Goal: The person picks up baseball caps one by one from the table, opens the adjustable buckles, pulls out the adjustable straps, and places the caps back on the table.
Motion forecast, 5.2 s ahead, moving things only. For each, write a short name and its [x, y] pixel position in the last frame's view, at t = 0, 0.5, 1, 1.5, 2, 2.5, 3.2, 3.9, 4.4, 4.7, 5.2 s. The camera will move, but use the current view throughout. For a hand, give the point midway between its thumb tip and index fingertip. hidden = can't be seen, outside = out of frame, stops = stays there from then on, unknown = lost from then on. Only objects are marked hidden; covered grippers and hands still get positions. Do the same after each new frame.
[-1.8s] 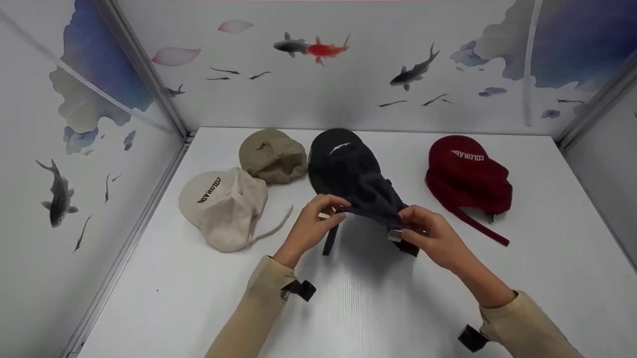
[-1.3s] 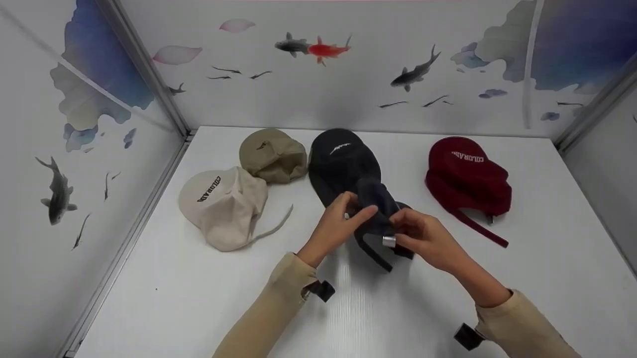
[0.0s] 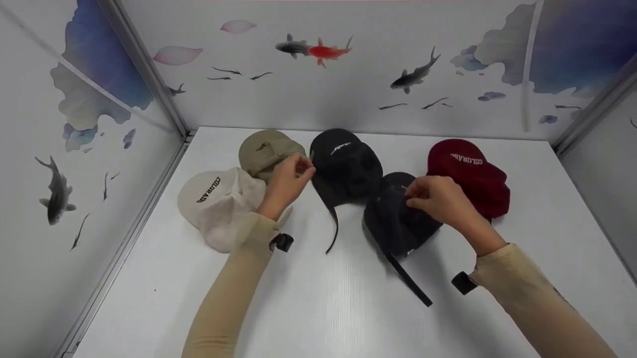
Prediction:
navy baseball cap: [400, 215] [404, 203] [412, 190] [413, 180] stops
khaki baseball cap: [271, 154] [273, 155] [275, 158] [284, 164] [298, 163] [315, 163] [331, 191] [347, 222] [351, 228] [353, 229] [361, 226]
left hand: [318, 169] [291, 157] [288, 157] [291, 150] [295, 134] [311, 133] [337, 158] [354, 191] [359, 200] [362, 201] [366, 225]
right hand: [412, 201] [417, 195] [428, 189] [432, 179] [429, 180] [417, 176] [371, 201] [371, 243] [381, 248] [385, 248] [388, 245]

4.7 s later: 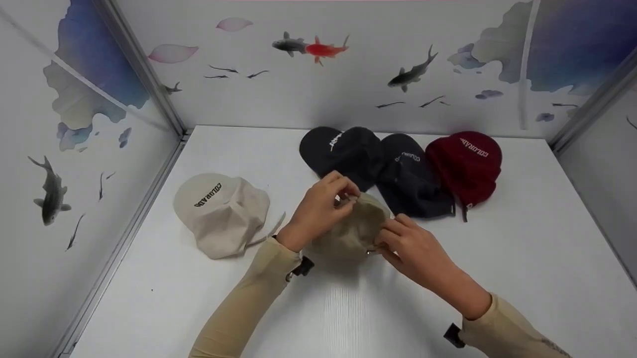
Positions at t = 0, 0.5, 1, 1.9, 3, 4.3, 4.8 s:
khaki baseball cap: [350, 228] [357, 225] [350, 220] [348, 209] [349, 209] [355, 208] [356, 209]
left hand: [359, 200] [363, 224] [366, 257] [364, 235] [361, 236] [363, 228] [366, 231]
right hand: [382, 247] [386, 244] [384, 240] [373, 234] [370, 240] [377, 231] [376, 232]

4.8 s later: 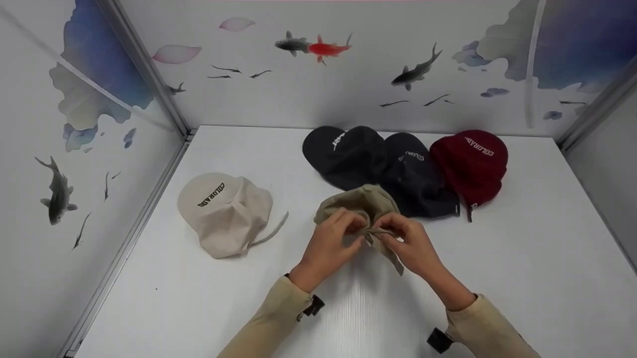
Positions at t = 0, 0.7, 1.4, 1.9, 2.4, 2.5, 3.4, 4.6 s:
khaki baseball cap: [358, 209] [355, 209] [357, 211] [355, 210] [354, 212] [350, 216] [349, 228] [293, 171]
left hand: [368, 231] [358, 229] [362, 228] [344, 218] [333, 210] [329, 208] [352, 199] [292, 144]
right hand: [379, 232] [377, 234] [381, 234] [384, 236] [385, 241] [390, 241] [389, 244] [403, 242]

